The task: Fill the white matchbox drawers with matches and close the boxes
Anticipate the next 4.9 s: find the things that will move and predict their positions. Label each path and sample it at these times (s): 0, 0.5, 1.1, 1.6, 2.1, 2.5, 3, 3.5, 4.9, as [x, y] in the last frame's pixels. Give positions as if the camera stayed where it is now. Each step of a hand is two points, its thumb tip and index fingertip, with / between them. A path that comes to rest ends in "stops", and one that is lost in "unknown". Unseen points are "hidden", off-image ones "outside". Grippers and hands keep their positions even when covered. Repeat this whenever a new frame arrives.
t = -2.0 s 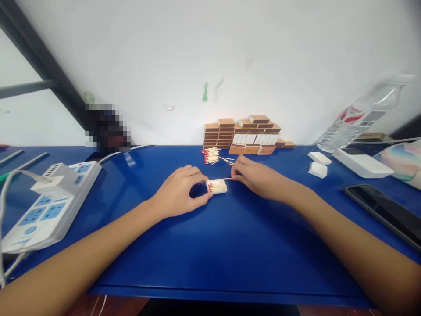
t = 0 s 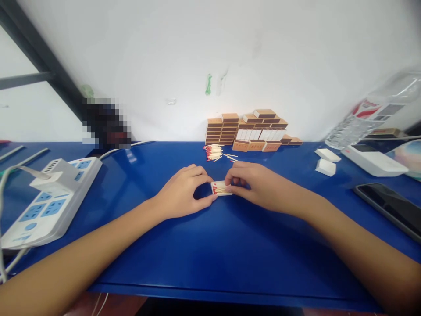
red-tipped match: hidden hidden hidden [230, 157] [228, 157] [232, 162] [223, 166] hidden hidden
right hand: [228, 185]/[229, 190] [235, 165]/[237, 167] [237, 160]/[240, 164] [232, 170]/[234, 175] [234, 159]/[239, 161] [237, 162]/[231, 163] [227, 165]/[230, 169] [228, 172]/[231, 175] [229, 155]/[231, 157]

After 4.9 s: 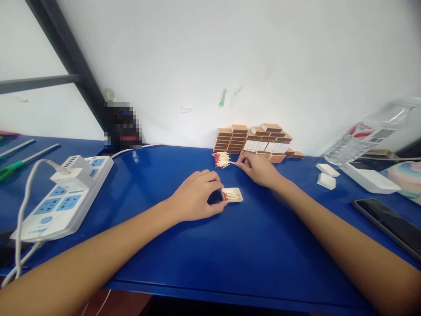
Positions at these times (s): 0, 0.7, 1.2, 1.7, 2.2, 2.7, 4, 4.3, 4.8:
red-tipped match: [233, 162] [229, 189] hidden hidden hidden hidden hidden hidden hidden
small bunch of matches: hidden hidden hidden [223, 166] [234, 177] [236, 177] [232, 175] [233, 176] hidden
right hand: [237, 164]/[239, 165] [234, 187]/[234, 191] [232, 169]/[231, 169] [225, 168]/[226, 168] [237, 178]/[242, 181] [245, 178]/[247, 183] [237, 175]/[241, 177] [238, 175]/[242, 179] [249, 168]/[252, 173]

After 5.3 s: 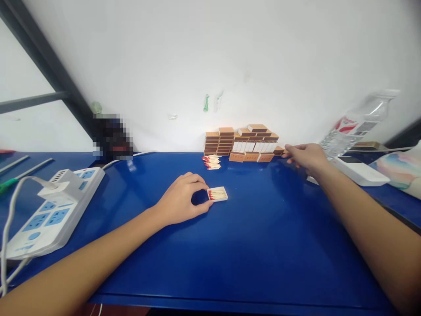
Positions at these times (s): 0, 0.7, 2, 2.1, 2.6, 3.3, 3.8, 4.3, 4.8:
white matchbox drawer: [218, 194] [215, 184] [208, 182] [208, 182] hidden hidden hidden hidden hidden
white matchbox drawer: [312, 179] [312, 179] [312, 179] [312, 179] [312, 177] [312, 176] [218, 200] stops
brown matchbox sleeve: [280, 149] [284, 146] [212, 184] [215, 176] [211, 127] [213, 131] stops
left hand: [212, 200]/[212, 193] [209, 191]/[208, 183] [216, 196]/[210, 177] [211, 189]/[208, 174] [205, 134]/[204, 129] [200, 179]/[200, 176] [214, 210]/[208, 195] [213, 209]/[212, 194] [213, 207]/[213, 199]

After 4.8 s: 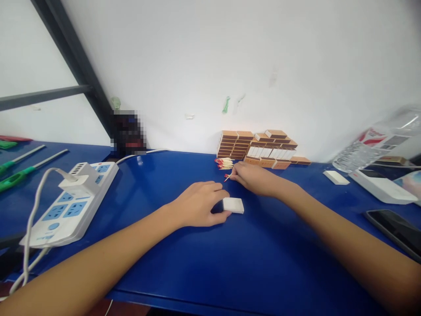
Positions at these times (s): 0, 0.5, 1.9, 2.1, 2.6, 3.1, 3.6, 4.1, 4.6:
small bunch of matches: [230, 176] [250, 177] [233, 203] [233, 205] [235, 203] [234, 203] [235, 204] [233, 203] hidden
right hand: [232, 175]/[236, 179] [253, 179]/[257, 182] [243, 201]/[245, 206] [245, 202]/[249, 208] [244, 202]/[246, 209] [245, 203]/[246, 209] [244, 200]/[245, 204] [243, 195]/[244, 201] [253, 186]/[256, 190]

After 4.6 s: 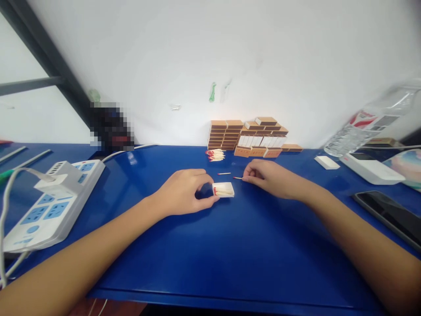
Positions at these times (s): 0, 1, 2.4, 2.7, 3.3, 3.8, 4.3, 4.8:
red-tipped match: [224, 174] [222, 184] hidden hidden hidden hidden hidden hidden
small bunch of matches: hidden hidden [215, 158] [218, 159] [219, 188] [219, 188] hidden hidden
right hand: [243, 177]/[246, 180] [228, 180]/[230, 185] [218, 157]/[222, 159] [223, 160]/[228, 162] [218, 187]/[224, 189] [222, 187]/[225, 192] [223, 172]/[223, 173] [223, 167]/[227, 171]

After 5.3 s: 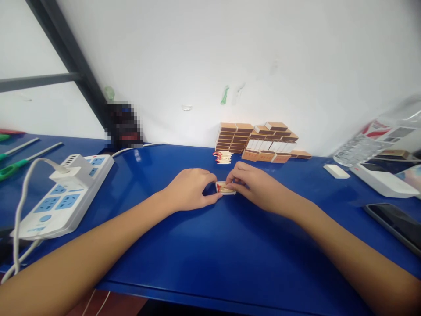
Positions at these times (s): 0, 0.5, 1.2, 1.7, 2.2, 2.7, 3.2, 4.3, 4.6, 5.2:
small bunch of matches: hidden hidden hidden [222, 162] [235, 177] [238, 179] [227, 188] [236, 179] [234, 180] [227, 187]
right hand: [228, 184]/[229, 188] [230, 184]/[232, 191] [228, 164]/[227, 164] [223, 163]/[225, 163] [232, 176]/[242, 179] [239, 176]/[247, 182] [229, 189]/[233, 194] [237, 179]/[242, 181] [238, 179]/[242, 182] [233, 185]/[237, 191]

